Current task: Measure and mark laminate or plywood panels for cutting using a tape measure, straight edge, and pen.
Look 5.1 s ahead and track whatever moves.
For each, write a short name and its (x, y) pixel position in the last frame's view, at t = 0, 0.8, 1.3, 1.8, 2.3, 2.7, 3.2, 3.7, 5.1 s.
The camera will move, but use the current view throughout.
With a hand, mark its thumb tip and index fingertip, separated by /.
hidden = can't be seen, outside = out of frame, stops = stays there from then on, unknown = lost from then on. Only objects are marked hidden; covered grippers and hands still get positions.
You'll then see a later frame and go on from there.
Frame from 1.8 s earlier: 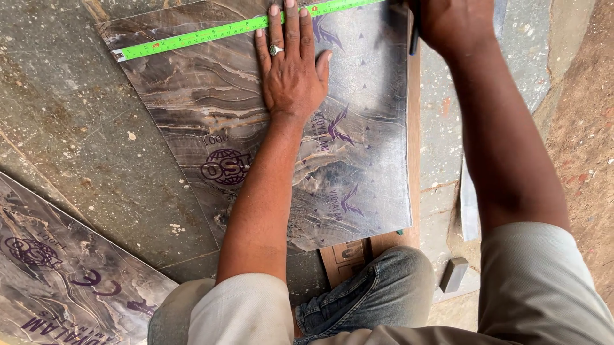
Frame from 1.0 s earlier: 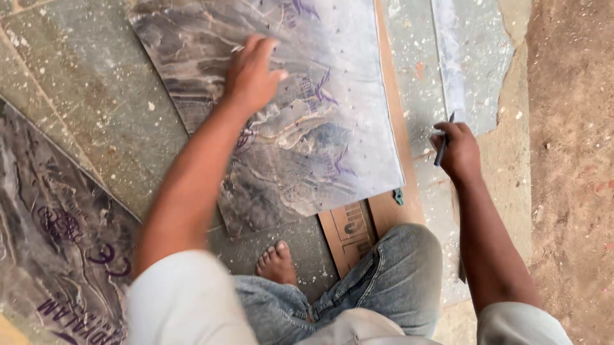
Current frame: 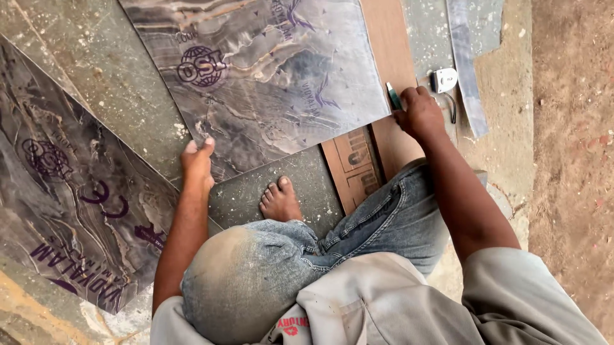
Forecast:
short marble-patterned laminate sheet: (259, 62) (257, 76) (224, 88) stops
green laminate cutter: (394, 98) (428, 121) (398, 103) (391, 95) (390, 93) (391, 90) (391, 90) (389, 89) hidden
wooden straight edge: hidden (292, 54) (292, 54) (304, 85) (316, 107) (318, 109) (315, 103) (321, 108) (290, 28)
left hand: (210, 140)/(208, 135) (215, 134)/(208, 131) (219, 137)/(190, 113) (316, 52)/(263, 40) (329, 88)/(277, 79) (318, 80)/(275, 65) (320, 80)/(275, 66) (321, 80)/(281, 55) (324, 93)/(302, 36)
right hand: (394, 113)/(403, 98) (420, 134)/(431, 124) (381, 110)/(388, 102) (376, 102)/(391, 91) stops

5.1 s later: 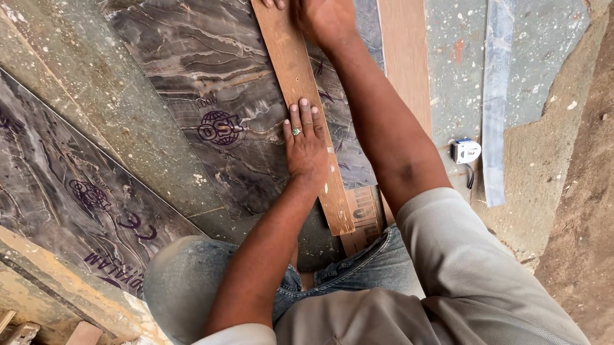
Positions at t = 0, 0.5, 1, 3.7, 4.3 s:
wooden straight edge: (300, 96) (299, 92) (297, 96) (306, 127) (330, 167)
left hand: (329, 159)/(312, 105) (318, 147)/(311, 107) (319, 151)/(310, 108) (324, 162)/(311, 111) (323, 149)/(312, 100)

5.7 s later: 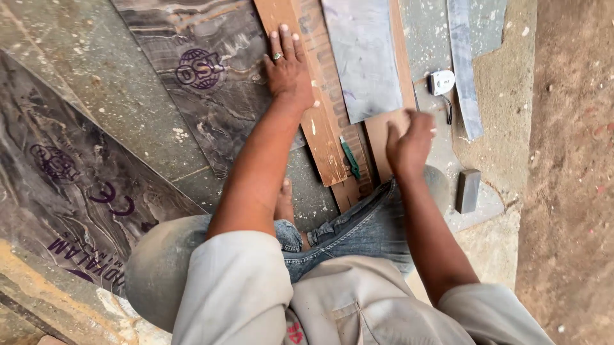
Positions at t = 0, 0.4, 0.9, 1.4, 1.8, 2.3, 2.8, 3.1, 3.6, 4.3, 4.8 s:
short marble-patterned laminate sheet: (211, 62) (211, 62) (245, 88) (240, 107) (248, 119) (256, 119) (250, 127) (247, 127) (239, 120) (232, 109) (210, 124)
laminate offcut strip: (363, 53) (363, 53) (395, 84) (415, 75) (349, 114) stops
white and blue tape measure: (441, 82) (441, 82) (441, 82) (461, 87) (479, 90) (209, 193) (303, 150) (336, 137) (331, 146) (345, 136) (341, 134)
wooden straight edge: (302, 86) (299, 82) outside stops
left hand: (315, 102)/(293, 32) (222, 157)/(186, 138) (220, 168)/(213, 165) (215, 191)/(208, 182) (220, 195)/(210, 183) (225, 196)/(214, 183) (219, 197)/(204, 181) (216, 195)/(201, 180) (211, 199)/(204, 188) (213, 192)/(210, 183) (200, 200)/(199, 196)
right hand: (389, 124)/(405, 111) (315, 180)/(341, 143) (373, 114)/(393, 110) (444, 88)/(450, 63) (455, 93)/(474, 77) (211, 198)/(197, 190) (298, 153)/(285, 150) (345, 133)/(327, 136) (333, 152)/(320, 144) (344, 135)/(342, 122) (341, 145)/(344, 123)

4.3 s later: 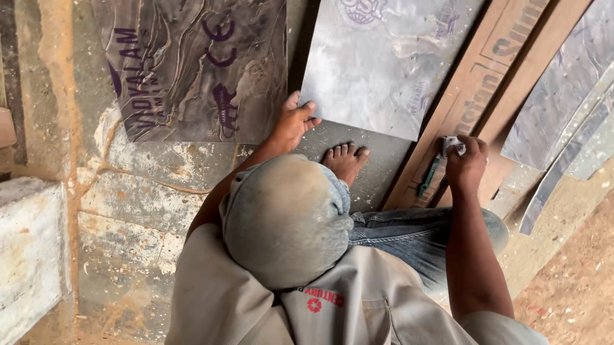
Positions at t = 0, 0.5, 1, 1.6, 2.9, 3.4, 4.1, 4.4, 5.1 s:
short marble-patterned laminate sheet: (384, 53) (365, 47) (237, 42) (209, 39) outside outside outside outside hidden
long marble-patterned laminate sheet with CE logo: (197, 58) (197, 58) (197, 58) (136, 75) (111, 97) (112, 38) outside outside hidden
white and blue tape measure: (453, 147) (453, 142) (457, 147) (438, 161) (447, 178) (540, 233) outside outside outside
green laminate cutter: (430, 175) (430, 175) (430, 175) (418, 180) (431, 181) (489, 221) (584, 276) (595, 175) outside
left hand: (313, 104)/(313, 95) (304, 99)/(303, 95) (178, 114)/(173, 109) (238, 101)/(234, 105) (188, 126)/(186, 119) (170, 84)/(177, 89) (126, 0)/(143, 41) outside unknown
right hand: (452, 146)/(461, 135) (441, 153)/(462, 136) (449, 153)/(465, 137) (433, 162)/(437, 161) (441, 167)/(441, 165) (519, 213)/(512, 208) outside outside outside

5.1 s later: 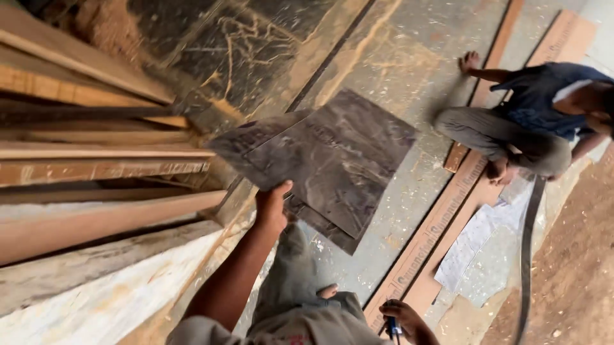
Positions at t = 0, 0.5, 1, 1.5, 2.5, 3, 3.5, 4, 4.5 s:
short marble-patterned laminate sheet: (336, 163) (299, 12) outside outside outside stops
long marble-patterned laminate sheet with CE logo: (251, 142) outside outside outside outside stops
white and blue tape measure: (391, 324) (374, 169) (349, 8) outside outside outside hidden hidden hidden
green laminate cutter: (390, 331) hidden hidden hidden hidden outside hidden hidden hidden
left hand: (291, 183)/(285, 174) outside/(221, 8) outside outside outside outside outside outside outside
right hand: (383, 310)/(384, 312) (363, 164)/(365, 167) (329, 7)/(335, 9) outside outside outside outside outside outside

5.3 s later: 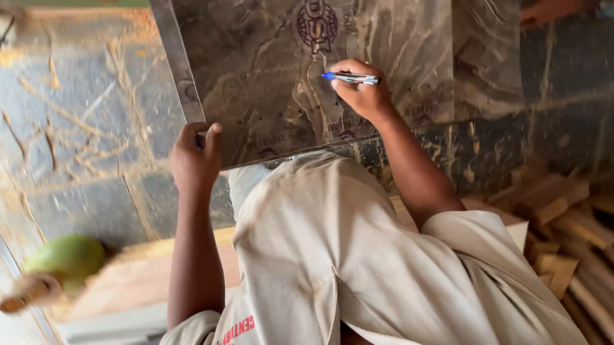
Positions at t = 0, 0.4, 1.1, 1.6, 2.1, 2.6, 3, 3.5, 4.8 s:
short marble-patterned laminate sheet: (317, 62) (319, 57) (320, 59) (321, 56) (324, 56) (322, 54) (79, 46) (78, 68) (79, 60)
blue marker: (351, 78) (354, 71) (346, 72) (355, 68) (361, 61) (411, 62) (452, 46) (349, 29) (373, 3)
left hand: (216, 125)/(205, 129) (220, 130)/(213, 141) (222, 129)/(213, 141) (223, 129)/(213, 140) (222, 129)/(214, 140) (225, 125)/(222, 126) (29, 117)/(28, 130) (37, 179)/(32, 164) (54, 174)/(49, 162)
right hand: (336, 82)/(337, 71) (338, 78)/(337, 67) (331, 80)/(330, 69) (341, 71)/(341, 62) (346, 63)/(346, 58) (389, 63)/(391, 51) (427, 45)/(431, 34) (335, 35)/(335, 25) (356, 3)/outside

